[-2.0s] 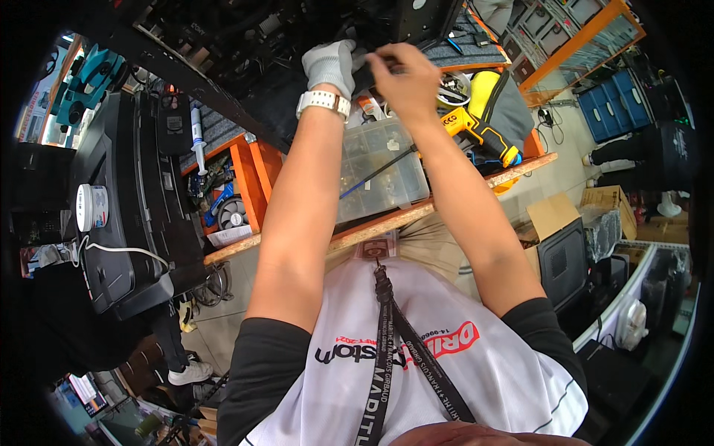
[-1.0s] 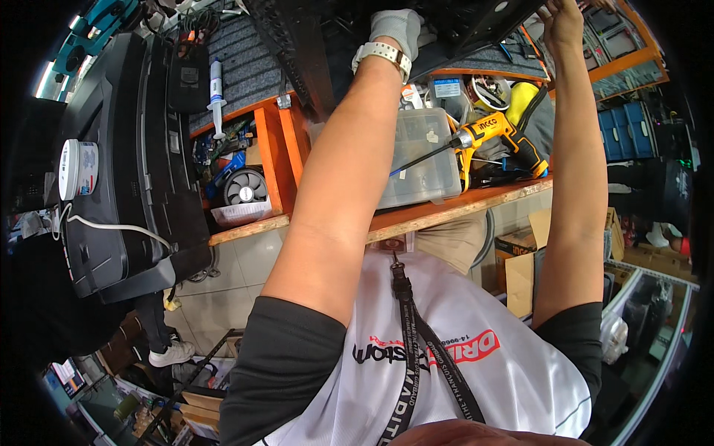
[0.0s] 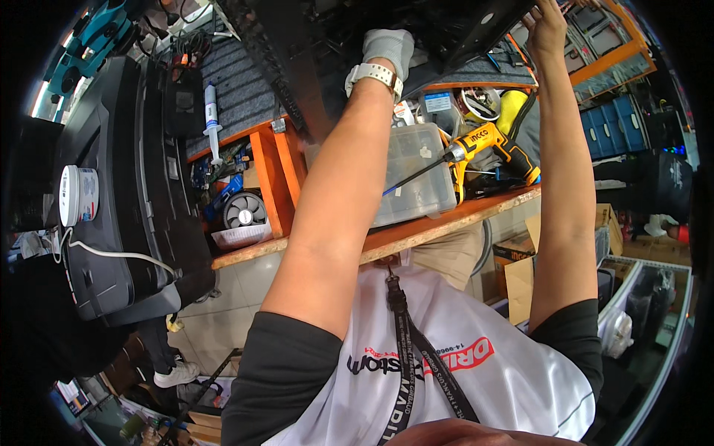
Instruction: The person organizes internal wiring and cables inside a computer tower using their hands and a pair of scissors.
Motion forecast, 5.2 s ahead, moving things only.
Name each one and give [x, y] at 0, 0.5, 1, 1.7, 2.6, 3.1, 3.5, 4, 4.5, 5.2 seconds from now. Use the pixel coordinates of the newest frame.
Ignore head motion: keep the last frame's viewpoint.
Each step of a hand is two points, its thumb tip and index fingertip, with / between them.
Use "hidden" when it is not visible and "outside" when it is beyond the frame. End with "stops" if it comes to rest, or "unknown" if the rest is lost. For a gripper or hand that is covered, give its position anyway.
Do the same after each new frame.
black computer tower case: [357, 28] [364, 20] [360, 23] [331, 26] [334, 24] [328, 31] outside stops
left hand: [402, 45]/[401, 40] [399, 42]/[396, 39] [404, 33]/[409, 31] [403, 35]/[408, 34] [402, 32]/[406, 33] [392, 38]/[393, 29] [404, 39]/[393, 26] [325, 115]/[270, 93] [327, 107]/[272, 65] [261, 91]/[189, 59]
right hand: outside outside outside outside outside outside outside [506, 43]/[517, 20] [496, 15]/[500, 14] [493, 33]/[506, 14]

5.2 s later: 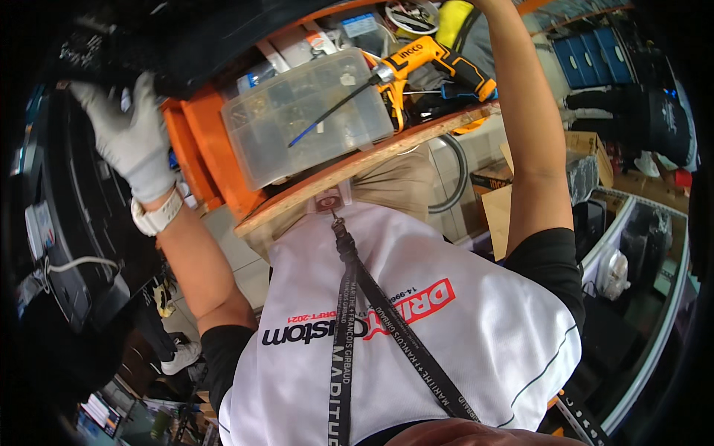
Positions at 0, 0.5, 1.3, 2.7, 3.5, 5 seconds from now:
left hand: [148, 74]/[84, 78] [126, 117]/[80, 119] [176, 109]/[175, 103] outside outside outside
right hand: outside [500, 21]/[499, 6] [397, 111]/[403, 104] [389, 105]/[397, 98] [389, 105]/[398, 96] [395, 102]/[405, 94]

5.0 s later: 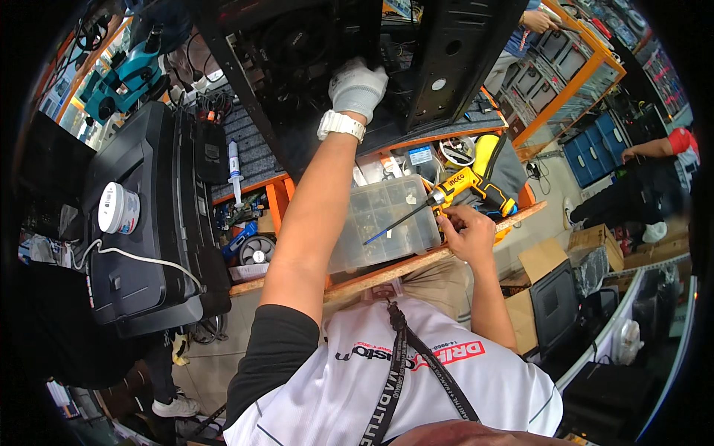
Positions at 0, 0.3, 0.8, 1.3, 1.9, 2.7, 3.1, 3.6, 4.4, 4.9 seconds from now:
black computer tower case: [348, 56] [348, 56] [348, 56] [348, 56] [348, 56] [348, 56] [348, 56] [344, 57] [376, 92] [476, 121]
left hand: [380, 68]/[358, 63] [390, 73]/[382, 68] [406, 64]/[405, 56] [429, 62]/[425, 54] [400, 58]/[390, 65] [389, 91]/[372, 86] [206, 101]/[197, 91] [250, 83]/[253, 71] [261, 140]/[260, 114] [261, 59]/[257, 49]
right hand: [444, 219]/[450, 213] [449, 218]/[454, 214] [458, 220]/[460, 217] [459, 222]/[461, 219] [454, 221]/[458, 219] [439, 216]/[444, 210] [479, 110]/[484, 92] [252, 140]/[267, 102] [394, 255]/[408, 241] [555, 216]/[544, 207]

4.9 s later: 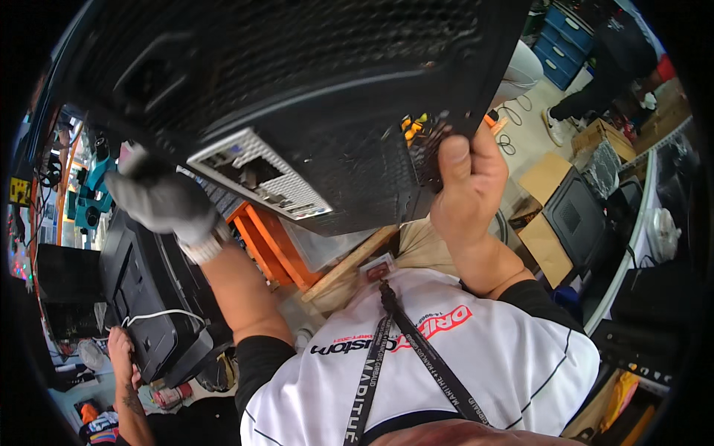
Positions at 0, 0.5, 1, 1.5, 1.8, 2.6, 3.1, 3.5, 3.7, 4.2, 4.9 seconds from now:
black computer tower case: [301, 95] [414, 60] [396, 48] [271, 85] [258, 84] [227, 83] stops
bundle of black power cables: hidden [283, 74] [283, 74] [283, 74] [283, 74] [292, 69] [298, 58] [276, 63] [268, 55] [263, 65] [271, 70]
left hand: [152, 146]/[151, 137] [283, 28]/[271, 29] [209, 27]/[176, 42] [169, 136]/[139, 169] [178, 133]/[145, 164] [230, 135]/[213, 131] [339, 133]/[316, 105] [324, 142]/[307, 130] [265, 136]/[191, 149] [232, 105]/[201, 90] [248, 103]/[234, 82]
right hand: [441, 135]/[433, 130] [529, 84]/[498, 77] [529, 12]/[515, 4] outside outside [321, 107]/[345, 41] [371, 88]/[364, 88] [331, 119]/[334, 71] [324, 110]/[333, 57] [296, 117]/[304, 70] [289, 113]/[292, 78]

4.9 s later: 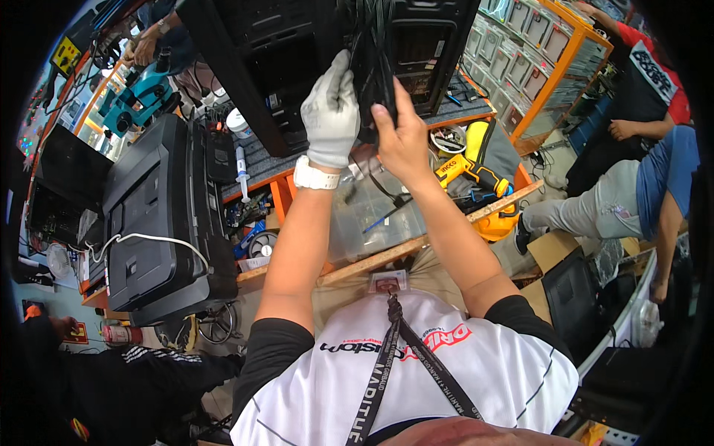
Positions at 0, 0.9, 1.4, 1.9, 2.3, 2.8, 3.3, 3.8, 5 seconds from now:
bundle of black power cables: [371, 61] [348, 54] [332, 51] [325, 42] [339, 54] [343, 67] [357, 93] [364, 135] [364, 135]
left hand: [344, 79]/[340, 55] [377, 77]/[358, 65] [367, 66]/[349, 64] [350, 76]/[343, 74] [379, 77]/[333, 67] [374, 85]/[320, 73] [372, 101]/[322, 75] [356, 240]/[356, 221] [363, 221]/[351, 199]
right hand: [379, 104]/[390, 76] [356, 133]/[365, 95] [360, 121]/[370, 97] [388, 99]/[394, 93] [360, 121]/[363, 110] [363, 129]/[363, 109] [476, 178]/[485, 158] [480, 177]/[484, 160] [434, 153]/[438, 142]

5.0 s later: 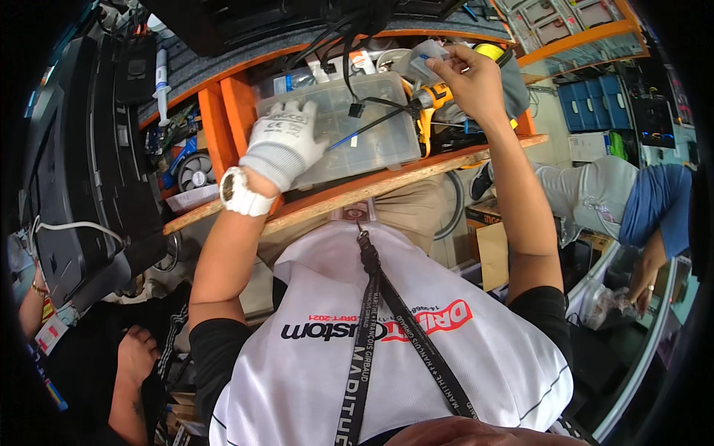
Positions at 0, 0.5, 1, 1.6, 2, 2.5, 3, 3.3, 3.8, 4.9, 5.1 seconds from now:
bundle of black power cables: [351, 22] [351, 22] [351, 22] [351, 22] [351, 22] outside outside outside outside outside outside
clear plastic bag of zip ties with blue label: [427, 61] [399, 77] [385, 138] [384, 146] stops
thin black zip tie: hidden hidden hidden [376, 102] [454, 47] outside outside outside outside outside outside
left hand: [323, 137]/[309, 107] [365, 128]/[359, 121] [338, 157]/[325, 151] [364, 116]/[361, 110] [383, 49]/[353, 15] outside outside outside outside outside outside
right hand: [431, 64]/[439, 53] [424, 59]/[418, 52] [421, 131]/[432, 129] [390, 107]/[382, 81] [441, 51]/[439, 40] outside [358, 6]/[351, 1] outside outside outside outside

